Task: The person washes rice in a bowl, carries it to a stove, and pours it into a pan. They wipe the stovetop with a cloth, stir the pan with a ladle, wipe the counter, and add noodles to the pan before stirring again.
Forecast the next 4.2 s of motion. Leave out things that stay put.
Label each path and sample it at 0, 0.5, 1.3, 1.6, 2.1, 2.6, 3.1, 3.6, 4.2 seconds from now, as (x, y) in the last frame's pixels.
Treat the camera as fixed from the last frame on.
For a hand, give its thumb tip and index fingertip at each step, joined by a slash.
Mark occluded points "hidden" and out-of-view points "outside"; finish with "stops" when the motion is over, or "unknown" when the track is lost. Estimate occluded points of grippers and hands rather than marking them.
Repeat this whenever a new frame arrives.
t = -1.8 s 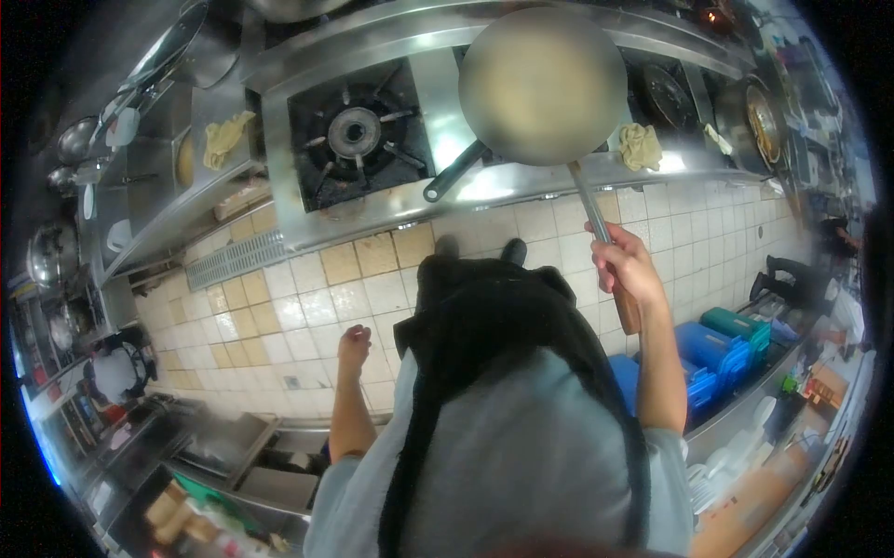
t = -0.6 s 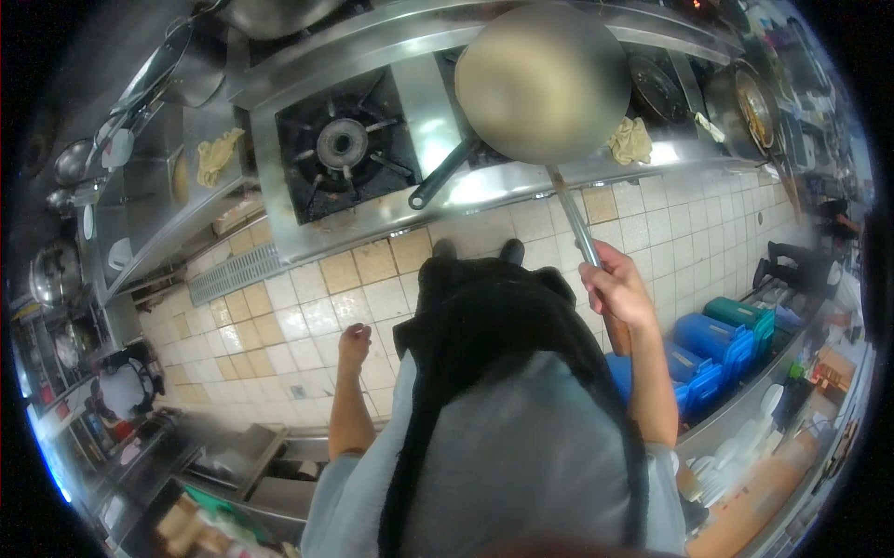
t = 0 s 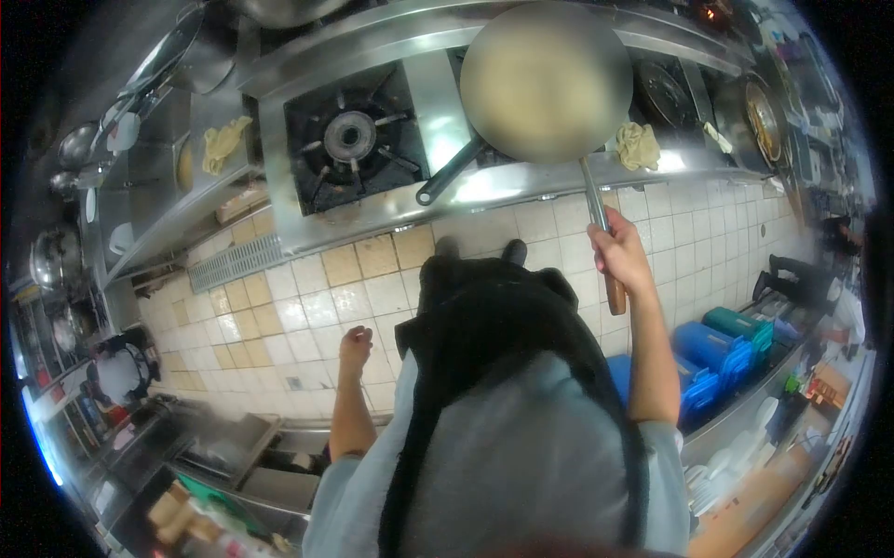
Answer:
metal ladle with wooden handle: (591, 188) (585, 184) (575, 164) (575, 164) (575, 164) (575, 164) (575, 164) (575, 174) (618, 188)
left hand: (369, 330)/(365, 330) (372, 337)/(369, 336) (385, 377)/(392, 375) (391, 382)/(402, 380) (399, 379)/(401, 379) (400, 377)/(400, 376) (377, 368)/(385, 365) (376, 333)/(373, 331) (394, 349)/(393, 350)
right hand: (591, 227)/(589, 222) (622, 202)/(585, 200) (539, 195)/(545, 189) (546, 202)/(549, 196) (536, 193)/(533, 191) (544, 194)/(541, 191) (566, 216)/(552, 222) (604, 203)/(569, 203) (621, 221)/(613, 214)

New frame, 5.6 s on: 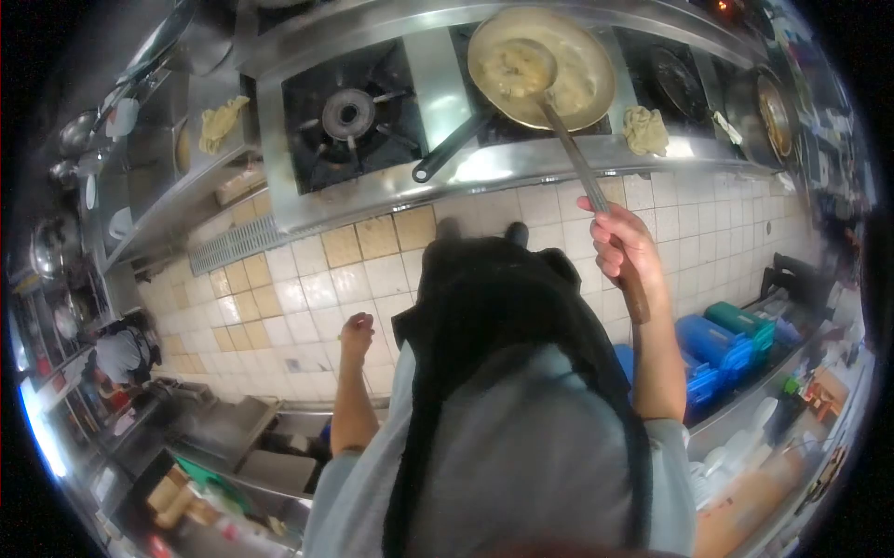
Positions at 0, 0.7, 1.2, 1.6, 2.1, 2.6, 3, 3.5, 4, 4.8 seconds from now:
metal ladle with wooden handle: (583, 170) (633, 176) (588, 155) (575, 160) (580, 162) (580, 162) (580, 162) (580, 162) hidden hidden
left hand: (370, 316)/(367, 315) (375, 309)/(373, 311) (377, 313)/(374, 313) (385, 312)/(380, 310) (375, 252)/(370, 253) (414, 238)/(407, 235) (482, 262)/(479, 260) (457, 356)/(460, 351) (498, 401)/(500, 394) (430, 425)/(427, 417)
right hand: (603, 214)/(585, 204) (630, 215)/(629, 199) (610, 200)/(595, 198) (618, 189)/(583, 196) (617, 281)/(601, 272) (564, 399)/(556, 390) (457, 467)/(456, 461) (402, 488)/(402, 482) (369, 487)/(371, 480) (369, 519)/(371, 523)

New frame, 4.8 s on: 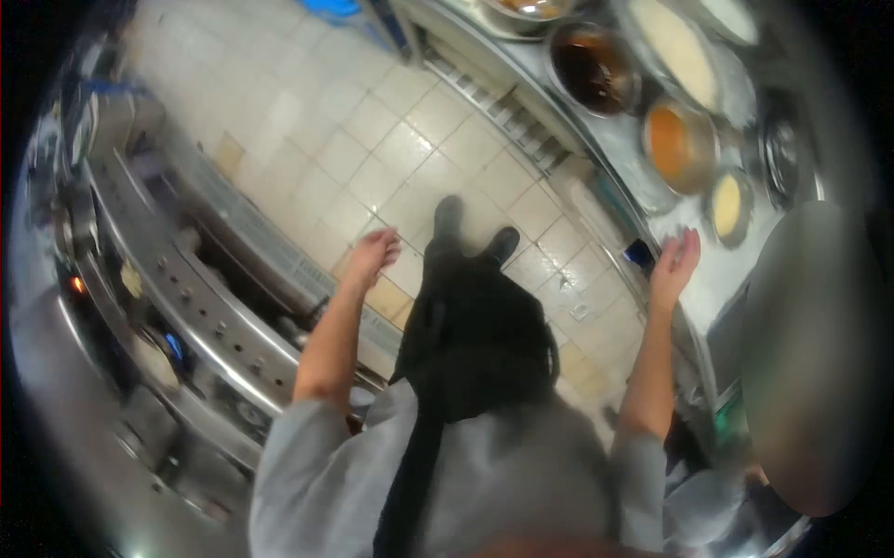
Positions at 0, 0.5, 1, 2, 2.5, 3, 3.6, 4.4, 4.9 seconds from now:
white plastic food bin: (538, 109) (557, 133) (556, 125) (534, 142) (534, 142) (534, 142) (534, 142) (523, 134) (534, 113)
handful of white noodles: hidden hidden hidden hidden (508, 143) (504, 134) (516, 135) (340, 179) (295, 281)
left hand: (392, 231)/(396, 233) (561, 126)/(562, 124) (566, 126)/(566, 123) (526, 154)/(519, 136) (518, 145)/(509, 124) (515, 139)/(512, 129) (521, 125)/(521, 121) (348, 167)/(350, 168) (297, 280)/(301, 278)
right hand: (672, 241)/(685, 231) (666, 229)/(678, 217) (667, 233)/(680, 220) (667, 234)/(679, 220) (669, 235)/(680, 220) (669, 235)/(680, 221) (670, 235)/(679, 224) (493, 195)/(496, 181) (529, 155)/(535, 142)

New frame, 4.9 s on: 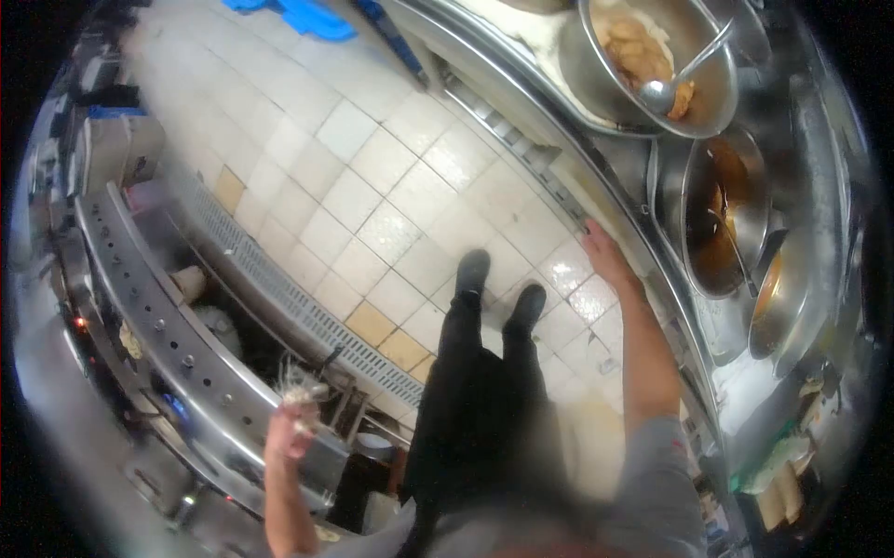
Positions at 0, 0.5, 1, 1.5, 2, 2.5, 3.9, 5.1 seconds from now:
handful of white noodles: (299, 398) (368, 533) (344, 538) (194, 519) (153, 475) (156, 451) (158, 430) (151, 431)
left hand: (301, 404)/(306, 398) (367, 535)/(369, 532) (338, 542)/(338, 540) (188, 523)/(185, 517) (149, 480)/(146, 475) (151, 459)/(150, 455) (149, 431)/(150, 429) (142, 439)/(147, 431)
right hand: (580, 242)/(586, 221) (541, 371)/(542, 346) (614, 394)/(612, 384) (440, 435)/(446, 417) (407, 362)/(415, 343) (125, 316)/(135, 292) (148, 342)/(160, 328) (163, 341)/(175, 332)

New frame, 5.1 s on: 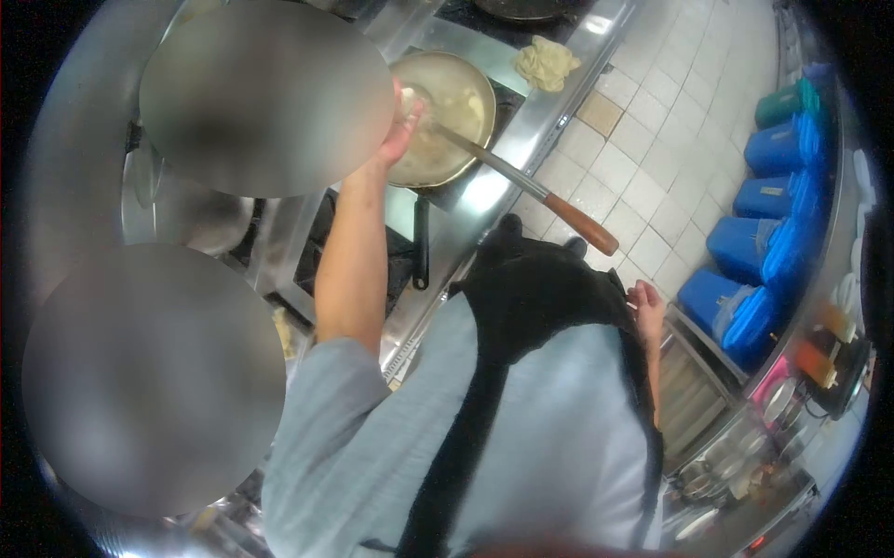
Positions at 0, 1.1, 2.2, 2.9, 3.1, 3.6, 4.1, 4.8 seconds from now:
handful of white noodles: (412, 103) (417, 110) (412, 109) (402, 110) (403, 99) (397, 114) stops
left hand: (399, 84)/(404, 87) (427, 99)/(425, 95) (421, 95)/(419, 102) (409, 106)/(412, 103) (406, 84)/(405, 91) (397, 106)/(391, 116) (389, 102)/(392, 107) (394, 99)/(388, 99)
right hand: (641, 282)/(635, 282) (635, 289)/(631, 288) (640, 294)/(636, 294) (635, 298)/(631, 297) (639, 293)/(634, 293) (633, 297)/(628, 297) (633, 299)/(629, 299) (623, 305)/(621, 304)

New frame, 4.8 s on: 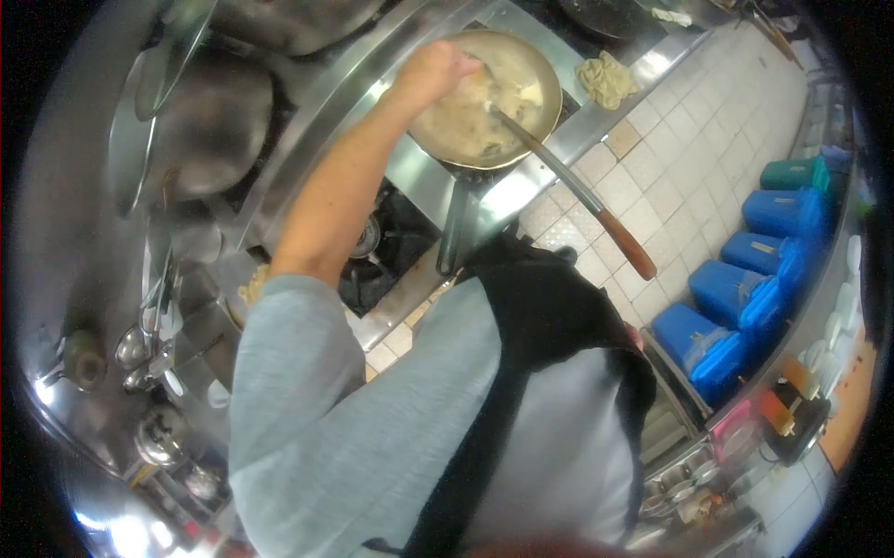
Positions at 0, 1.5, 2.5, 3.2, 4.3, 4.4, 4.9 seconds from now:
left hand: (471, 68)/(461, 66) (386, 466)/(387, 461) (181, 374)/(182, 368) (168, 290)/(171, 284) (168, 326)/(172, 319) stops
right hand: (622, 324)/(618, 323) (489, 351)/(491, 345) (291, 336)/(290, 330) (271, 365)/(275, 358) (183, 338)/(186, 327) (170, 335)/(176, 325) (180, 331)/(192, 329)

